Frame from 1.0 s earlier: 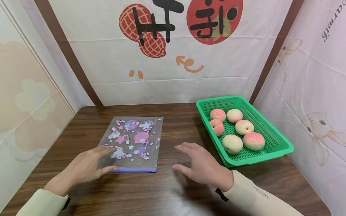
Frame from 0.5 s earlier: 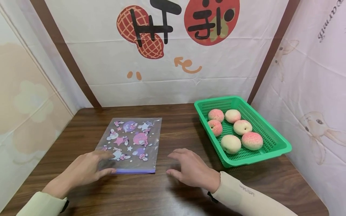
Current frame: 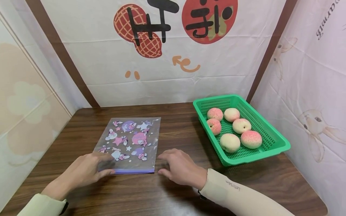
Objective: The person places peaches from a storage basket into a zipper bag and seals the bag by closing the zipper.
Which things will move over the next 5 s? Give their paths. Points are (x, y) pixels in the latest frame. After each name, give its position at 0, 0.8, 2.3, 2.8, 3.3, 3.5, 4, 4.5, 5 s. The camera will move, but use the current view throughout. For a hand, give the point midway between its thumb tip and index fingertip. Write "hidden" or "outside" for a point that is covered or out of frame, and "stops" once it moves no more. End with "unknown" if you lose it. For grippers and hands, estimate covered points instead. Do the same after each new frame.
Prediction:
clear zipper bag with cartoon print: (129, 144) (129, 144) (129, 144) (136, 145) (145, 145) (149, 145) (153, 145) stops
left hand: (108, 166) (109, 167) (107, 174) (110, 175) (121, 176) (125, 177) (129, 177) (130, 176) (131, 176)
right hand: (151, 164) (145, 169) (147, 171) (160, 169) (172, 168) (177, 168) (183, 166) stops

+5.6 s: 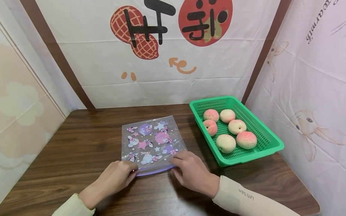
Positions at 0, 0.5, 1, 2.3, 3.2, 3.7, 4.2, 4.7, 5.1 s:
clear zipper bag with cartoon print: (152, 145) (153, 145) (152, 145) (153, 143) (154, 141) (153, 140) (154, 140) (155, 140) (157, 139)
left hand: (129, 173) (130, 173) (131, 172) (131, 159) (129, 146) (129, 144) (130, 145) (133, 149) (134, 151)
right hand: (164, 166) (159, 175) (160, 178) (160, 179) (162, 181) (163, 181) (163, 181) (163, 175) (163, 169)

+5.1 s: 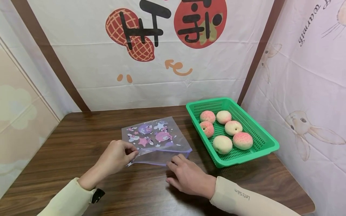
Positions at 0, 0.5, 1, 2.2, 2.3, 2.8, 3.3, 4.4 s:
right hand: (160, 172) (160, 170) (167, 160) (197, 125) (199, 122) (206, 115) (207, 122) (213, 137)

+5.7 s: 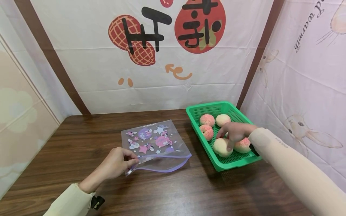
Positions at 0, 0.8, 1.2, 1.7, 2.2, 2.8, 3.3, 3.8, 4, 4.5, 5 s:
pale yellow peach with pink blush: (223, 147) (221, 140) (220, 136) (210, 135) (203, 136) (196, 138) (189, 143) (182, 148) (180, 151) (176, 154) (171, 160)
right hand: (215, 145) (214, 138) (213, 135) (204, 133) (198, 134) (192, 136) (185, 140) (178, 146) (176, 148) (171, 152) (166, 158)

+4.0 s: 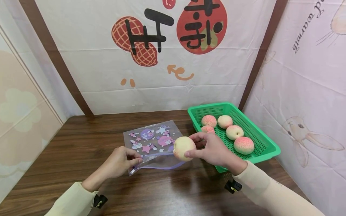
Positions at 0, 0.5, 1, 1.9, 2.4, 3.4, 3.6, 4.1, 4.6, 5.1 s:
pale yellow peach with pink blush: (184, 149) (180, 153) (175, 158) (169, 158) (168, 155) (164, 152) (167, 151) (168, 148) stops
right hand: (179, 147) (175, 151) (169, 156) (164, 156) (161, 153) (158, 150) (161, 149) (165, 149) (164, 155) (165, 153)

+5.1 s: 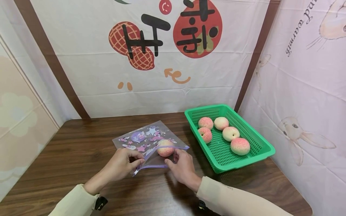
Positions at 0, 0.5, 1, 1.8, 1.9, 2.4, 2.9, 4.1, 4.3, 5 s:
right hand: (162, 155) (163, 156) (167, 151) (178, 136) (179, 135) (185, 127) (190, 120) (197, 115) (198, 118) (198, 125)

